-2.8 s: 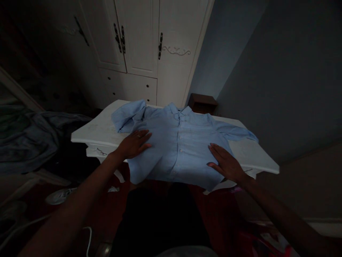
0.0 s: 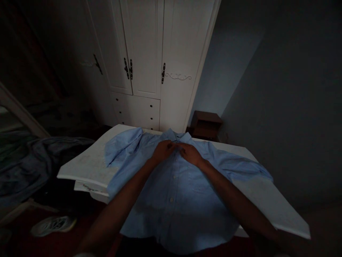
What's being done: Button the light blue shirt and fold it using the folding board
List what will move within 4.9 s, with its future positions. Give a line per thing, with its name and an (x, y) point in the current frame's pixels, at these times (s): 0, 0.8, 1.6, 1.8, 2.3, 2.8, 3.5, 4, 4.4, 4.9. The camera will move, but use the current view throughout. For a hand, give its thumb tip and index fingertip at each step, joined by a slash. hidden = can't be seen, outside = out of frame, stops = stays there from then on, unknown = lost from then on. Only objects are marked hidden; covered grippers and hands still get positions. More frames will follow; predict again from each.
light blue button-up shirt: (174, 176) (176, 181) (177, 183) (177, 183) (176, 182) stops
left hand: (174, 146)/(175, 149) (172, 147)/(175, 149) (177, 145)/(180, 146) (178, 146)/(180, 147) (177, 149)/(179, 149) (177, 148)/(178, 148) (176, 146)/(178, 146) (177, 147)/(179, 148) (176, 146)/(177, 139) (175, 146)/(177, 140)

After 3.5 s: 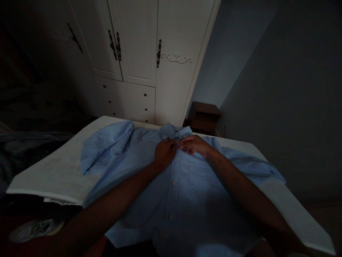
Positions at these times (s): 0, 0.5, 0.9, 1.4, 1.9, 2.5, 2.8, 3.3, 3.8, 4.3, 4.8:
left hand: (175, 144)/(177, 143) (177, 144)/(179, 145) (176, 144)/(177, 135) (175, 143)/(176, 136) (173, 142)/(174, 138) (172, 146)/(175, 141) (172, 143)/(175, 140) (173, 146)/(170, 137) (170, 142)/(170, 139) (173, 138)/(178, 136) (175, 131)/(177, 131)
right hand: (179, 145)/(180, 146) (179, 146)/(179, 145) (179, 146)/(180, 146) (180, 145)/(179, 146) (181, 145)/(180, 145) (179, 147)/(178, 148) (177, 148)/(180, 143) (182, 153)/(185, 140) (184, 134)/(181, 131) (180, 137)/(178, 137) (180, 139)/(179, 141)

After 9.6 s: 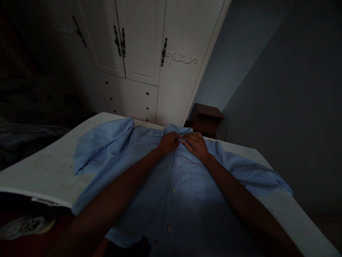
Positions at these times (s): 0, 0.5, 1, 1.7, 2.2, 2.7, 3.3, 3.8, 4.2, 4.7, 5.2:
left hand: (177, 141)/(182, 139) (176, 141)/(181, 140) (180, 143)/(181, 141) (180, 139)/(183, 139) (179, 137)/(182, 136) (181, 137)/(183, 136) (180, 136)/(182, 136) (176, 131)/(177, 133) (180, 134)/(180, 136) (179, 137)/(183, 132) (175, 136)/(178, 133)
right hand: (181, 142)/(181, 140) (182, 143)/(180, 141) (183, 142)/(181, 142) (185, 139)/(184, 137) (183, 137)/(181, 140) (184, 138)/(183, 139) (183, 139)/(184, 139) (184, 141)/(182, 140) (184, 140)/(182, 140) (184, 139)/(182, 139) (188, 137)/(185, 128)

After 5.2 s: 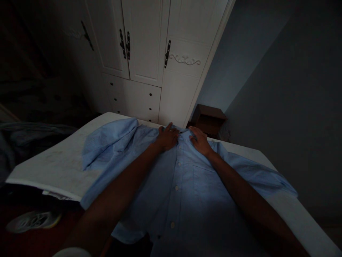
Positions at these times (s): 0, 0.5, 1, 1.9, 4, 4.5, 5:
light blue button-up shirt: (176, 187) (176, 186) (177, 185) (176, 177) stops
left hand: (177, 136)/(181, 133) (177, 136)/(177, 130) (168, 127)/(166, 121) (169, 124)/(170, 125) (152, 124)/(152, 126) (152, 131)/(151, 131) (151, 122)/(151, 121)
right hand: (190, 137)/(188, 128) (193, 138)/(192, 134) (197, 136)/(194, 135) (187, 132)/(188, 132) (205, 133)/(206, 139) (204, 139)/(204, 140) (205, 134)/(204, 138)

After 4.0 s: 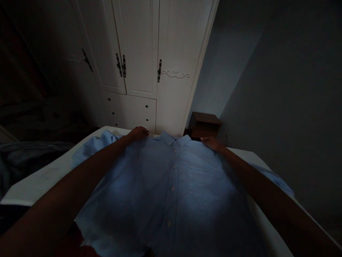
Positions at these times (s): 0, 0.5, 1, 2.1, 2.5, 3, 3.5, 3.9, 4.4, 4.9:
light blue button-up shirt: (173, 188) (172, 189) (172, 187) (173, 186) (173, 188) (171, 197) stops
left hand: (148, 134)/(148, 136) (148, 141)/(147, 141) (146, 132)/(147, 132) (123, 133)/(123, 130) (140, 148)/(138, 138) (135, 169)/(138, 156) (127, 162)/(127, 157) (144, 200)/(147, 179) (126, 196)/(134, 176) (119, 190)/(122, 182)
right hand: (199, 139)/(201, 145) (198, 145)/(199, 146) (199, 140)/(199, 144) (217, 140)/(220, 145) (234, 152)/(234, 153) (214, 185)/(209, 169) (216, 186)/(213, 167) outside/(190, 220) (229, 250)/(224, 232) outside/(261, 233)

